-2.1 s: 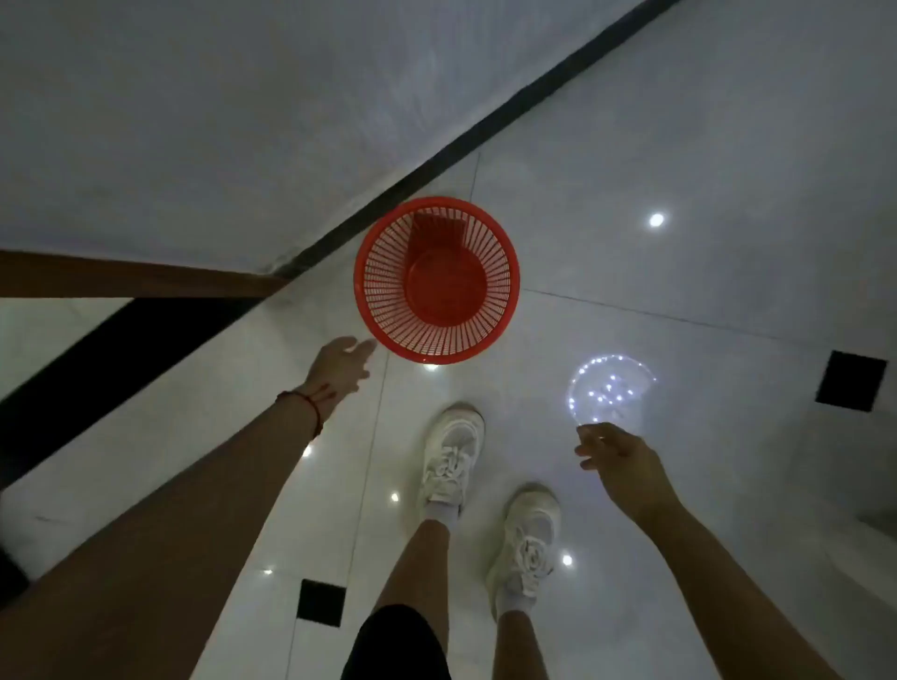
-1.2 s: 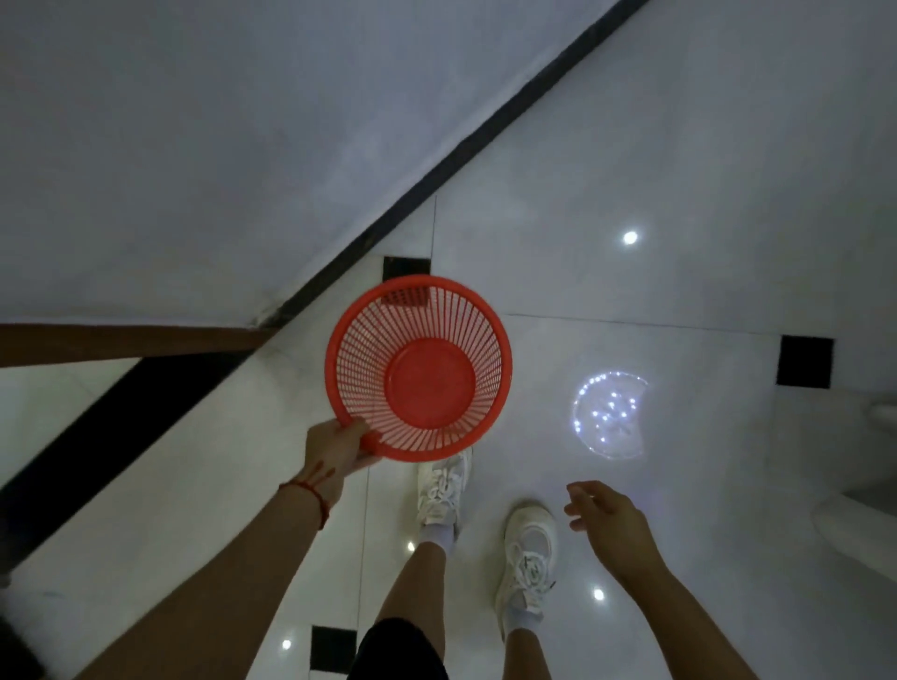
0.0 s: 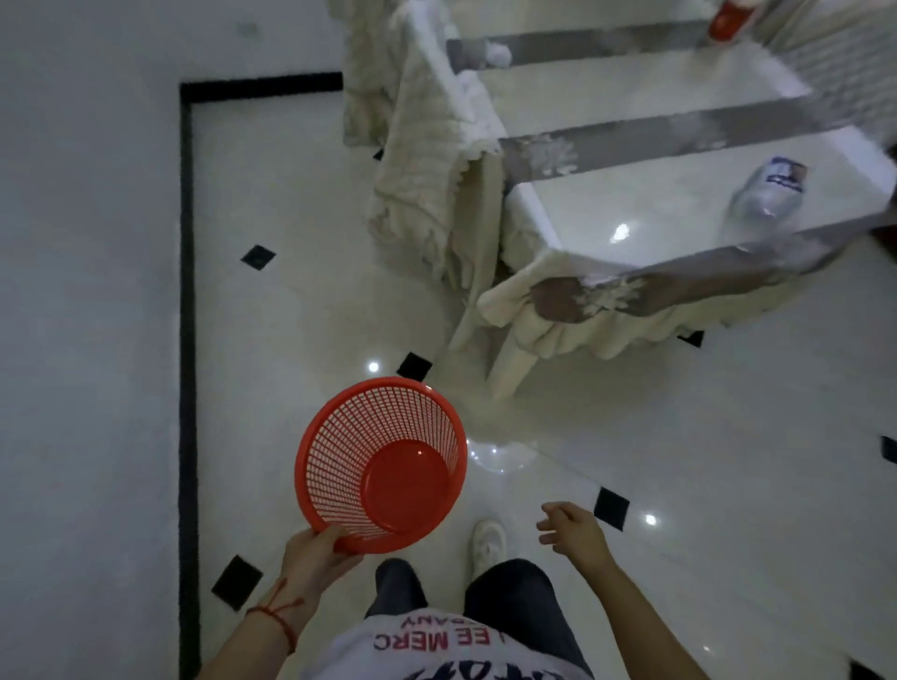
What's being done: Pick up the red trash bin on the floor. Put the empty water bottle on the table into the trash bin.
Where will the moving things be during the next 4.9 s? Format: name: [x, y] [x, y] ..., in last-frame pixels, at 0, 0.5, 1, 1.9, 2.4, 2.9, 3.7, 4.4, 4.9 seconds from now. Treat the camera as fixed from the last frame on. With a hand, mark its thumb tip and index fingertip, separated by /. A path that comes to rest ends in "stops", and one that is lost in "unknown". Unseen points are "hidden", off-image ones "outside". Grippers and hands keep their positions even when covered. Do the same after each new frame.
red plastic trash bin: [381, 464] [487, 383] [563, 353] [569, 350] [542, 350] [430, 406] [218, 324] [129, 186] [192, 77]
empty clear water bottle: [771, 199] [771, 199] [771, 199] [664, 194] [534, 334] [425, 401] [227, 332] [145, 199] [202, 83]
left hand: [350, 528]/[351, 527] [458, 434]/[459, 433] [542, 408]/[543, 407] [553, 407]/[551, 404] [530, 409]/[529, 406] [424, 464]/[426, 462] [223, 380]/[221, 378] [125, 228]/[129, 237] [161, 98]/[164, 104]
right hand: [547, 509]/[538, 512] [647, 391]/[631, 397] [789, 201]/[802, 204] [660, 235]/[686, 194] [568, 376]/[552, 321] [518, 362]/[511, 348] [439, 344]/[445, 350] [327, 205]/[332, 215] [333, 201]/[326, 200]

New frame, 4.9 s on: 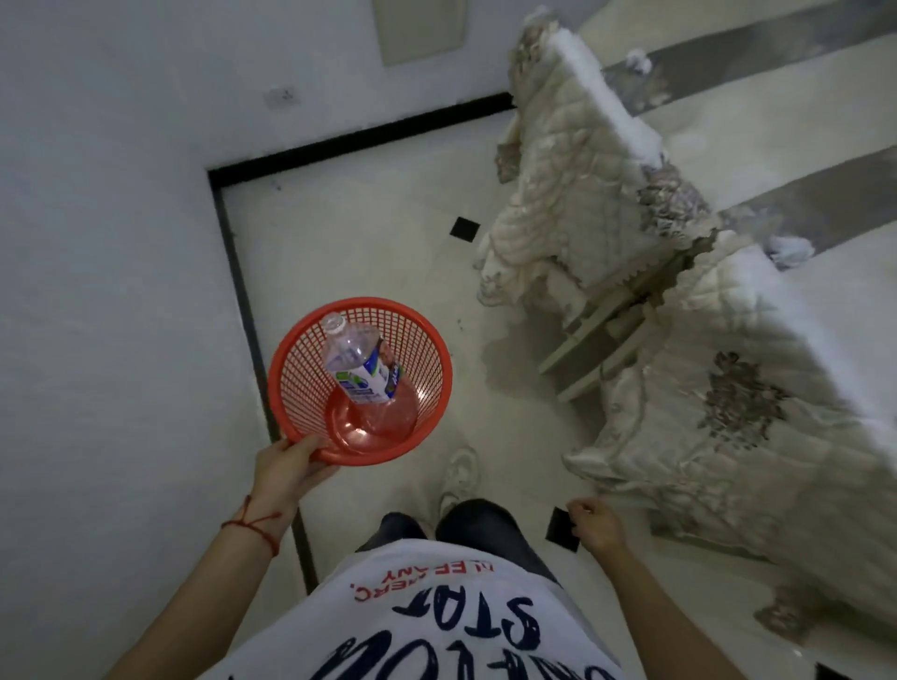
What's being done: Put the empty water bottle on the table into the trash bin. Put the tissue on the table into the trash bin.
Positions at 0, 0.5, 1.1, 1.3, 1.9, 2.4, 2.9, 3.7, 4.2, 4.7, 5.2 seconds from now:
red plastic trash bin: [360, 381] [438, 302] [513, 271] [523, 273] [559, 287] [560, 289] [558, 289] [371, 264] [245, 223] [235, 86] outside
empty clear water bottle: [367, 374] [447, 291] [528, 263] [535, 263] [574, 275] [579, 277] [572, 278] [373, 249] [243, 217] [232, 75] outside
crumpled white tissue: [789, 251] [789, 251] [789, 251] [789, 251] [784, 245] [756, 256] [670, 170] [370, 306] [269, 266] [240, 125] [302, 9]
left hand: [326, 434]/[326, 431] [398, 334]/[396, 333] [456, 280]/[459, 282] [466, 280]/[467, 283] [499, 297]/[501, 300] [507, 296]/[509, 297] [499, 300]/[503, 302] [339, 306]/[340, 303] [238, 267]/[237, 264] [217, 116]/[218, 115] outside
right hand: [570, 508]/[564, 515] [574, 391]/[566, 391] [691, 246]/[688, 228] [778, 200]/[780, 186] [775, 240]/[792, 230] [769, 255]/[763, 259] [663, 167]/[666, 170] [493, 276]/[490, 277] [459, 283]/[463, 300] [411, 171]/[406, 173] [433, 125]/[429, 127]

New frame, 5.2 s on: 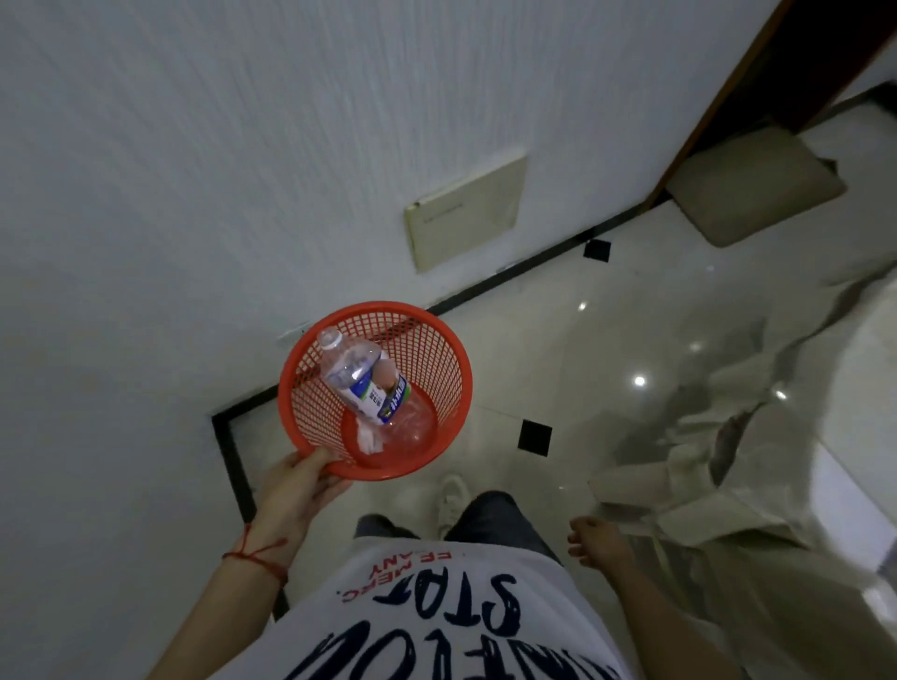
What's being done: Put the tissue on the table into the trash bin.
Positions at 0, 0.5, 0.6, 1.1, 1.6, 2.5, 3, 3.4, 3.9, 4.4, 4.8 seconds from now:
red plastic trash bin: [376, 391] [472, 254] [504, 234] [653, 254] [712, 284] [737, 282] [736, 259] [680, 208] [688, 123] [806, 65] [890, 46]
empty clear water bottle: [374, 387] [472, 250] [504, 228] [657, 252] [717, 281] [745, 280] [748, 247] [685, 201] [689, 121] [807, 61] [892, 44]
crumpled white tissue: [369, 437] [450, 276] [476, 245] [620, 253] [676, 282] [706, 274] [703, 255] [652, 210] [668, 134] [781, 69] [867, 47]
small crumpled white tissue: outside outside outside outside outside outside [725, 269] [657, 245] [684, 162] [789, 96] [874, 73]
left hand: [340, 444]/[339, 441] [431, 271]/[430, 273] [461, 243]/[458, 243] [601, 232]/[603, 239] [660, 261]/[662, 263] [687, 251]/[689, 255] [680, 238]/[685, 239] [633, 202]/[636, 204] [652, 131]/[657, 132] [766, 60]/[759, 69] [854, 39]/[844, 48]
right hand: [572, 526]/[567, 532] [593, 383]/[586, 383] [597, 388]/[591, 383] [573, 443]/[561, 444] [690, 442]/[674, 439] outside [750, 259]/[765, 259] [743, 308]/[735, 316] [733, 267]/[728, 264] [790, 240]/[801, 223] [862, 212]/[844, 219]

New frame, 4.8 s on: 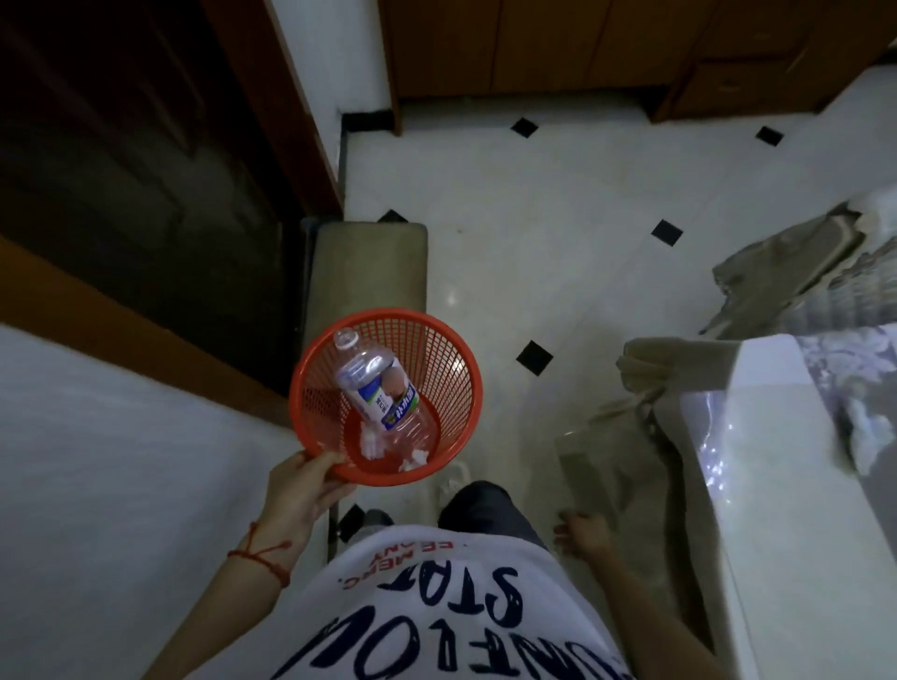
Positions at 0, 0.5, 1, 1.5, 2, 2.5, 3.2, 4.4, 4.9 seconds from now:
red plastic trash bin: [385, 397] [440, 236] [574, 187] [625, 252] [644, 260] [644, 269] [630, 243] [635, 23] [780, 7]
empty clear water bottle: [383, 393] [438, 233] [578, 181] [630, 251] [650, 259] [652, 264] [638, 238] [636, 19] [784, 4]
crumpled white tissue: [371, 443] [422, 269] [541, 195] [585, 259] [604, 263] [609, 262] [597, 241] [612, 33] [753, 14]
small crumpled white tissue: [415, 458] [455, 287] [546, 230] [583, 293] [598, 297] [601, 295] [594, 278] [627, 54] [759, 35]
long crumpled white tissue: [868, 435] [868, 435] [868, 435] [868, 435] [859, 427] [800, 437] [579, 277] [599, 68] [728, 48]
left hand: [347, 451]/[348, 448] [397, 269]/[401, 262] [520, 184]/[526, 186] [571, 235]/[575, 238] [590, 238]/[596, 240] [594, 240]/[600, 242] [577, 224]/[576, 229] [600, 31]/[602, 29] [737, 4]/[738, 5]
right hand: [563, 520]/[553, 523] [562, 350]/[554, 360] [555, 400]/[543, 406] [591, 431]/[585, 419] [853, 407]/[890, 416] [812, 426]/[822, 426] [725, 268]/[737, 268] [669, 192]/[668, 179] [731, 202]/[716, 211]

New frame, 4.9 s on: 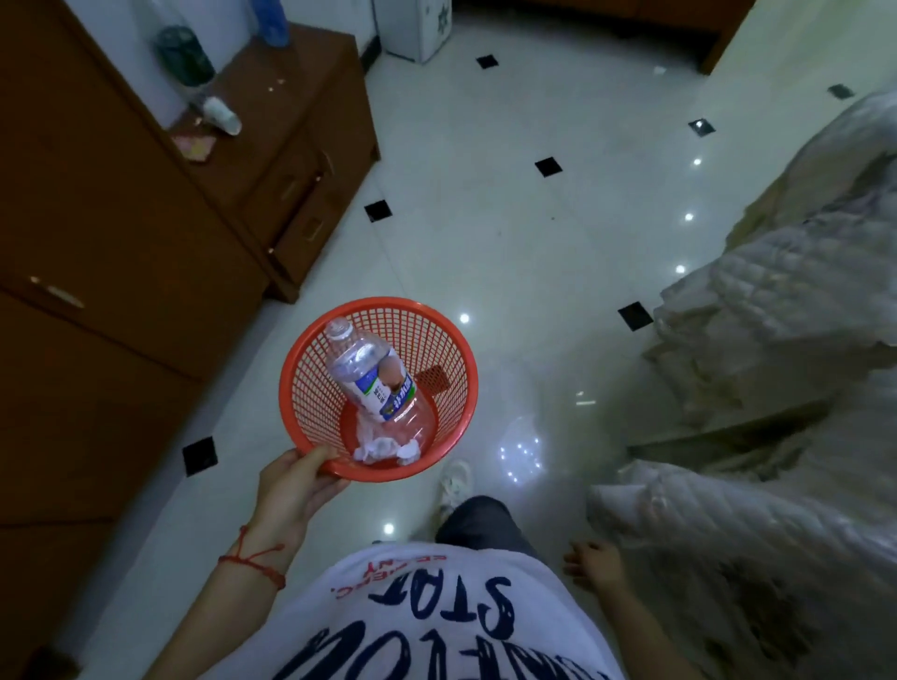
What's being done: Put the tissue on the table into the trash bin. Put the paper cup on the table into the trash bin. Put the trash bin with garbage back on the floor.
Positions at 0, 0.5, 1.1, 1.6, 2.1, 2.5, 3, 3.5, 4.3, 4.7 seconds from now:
red plastic trash bin: [378, 388] [439, 242] [620, 180] [686, 238] [698, 254] [699, 282] [708, 280] [688, 231] [579, 147] [552, 104]
empty clear water bottle: [377, 381] [439, 240] [627, 175] [693, 235] [710, 249] [713, 275] [722, 273] [694, 222] [582, 129] [553, 88]
crumpled white tissue: [366, 430] [424, 271] [589, 188] [649, 235] [667, 246] [674, 269] [681, 268] [657, 227] hidden hidden
small crumpled white tissue: [408, 451] [452, 294] [590, 221] [640, 268] [657, 280] [663, 305] [672, 305] [658, 262] hidden hidden
long crumpled white tissue: [377, 450] [426, 296] [572, 216] [624, 261] [639, 270] [643, 290] [651, 291] [635, 256] hidden hidden
red and white paper cup: outside outside outside outside outside outside outside [809, 173] [554, 192] [531, 145]
left hand: [336, 448]/[338, 444] [402, 273]/[405, 270] [565, 174]/[570, 175] [627, 215]/[633, 217] [644, 225]/[648, 232] [646, 246]/[650, 250] [653, 248]/[657, 252] [633, 215]/[639, 218] [537, 152]/[537, 153] [521, 104]/[517, 111]
right hand: [582, 556]/[578, 568] [582, 360]/[577, 354] [612, 369]/[606, 361] [697, 375]/[689, 375] outside outside outside outside [674, 150]/[670, 155] [630, 228]/[628, 244]

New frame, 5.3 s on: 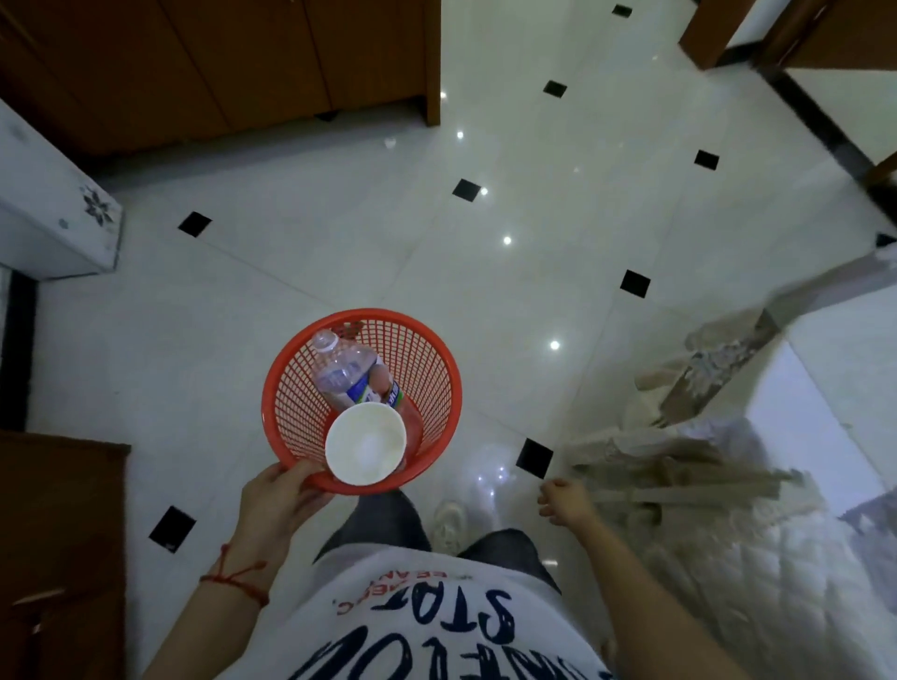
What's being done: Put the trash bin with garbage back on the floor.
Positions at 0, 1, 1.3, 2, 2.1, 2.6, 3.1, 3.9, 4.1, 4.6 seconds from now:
red plastic trash bin: [362, 401] [533, 102] [616, 79] [760, 26] [801, 16] outside outside outside outside outside
empty clear water bottle: [353, 376] [540, 86] [627, 65] [771, 16] [814, 4] outside outside outside outside outside
red and white paper cup: [366, 443] [523, 137] [601, 111] [744, 53] [782, 42] outside outside outside outside outside
left hand: [324, 455]/[322, 449] [494, 110]/[496, 111] [576, 80]/[578, 79] [727, 25]/[726, 29] [766, 13]/[765, 16] outside outside outside outside outside
right hand: [546, 493]/[542, 497] [590, 288]/[584, 304] [649, 246]/[636, 259] [797, 170]/[792, 168] [807, 176]/[803, 170] outside/[893, 179] outside outside outside outside

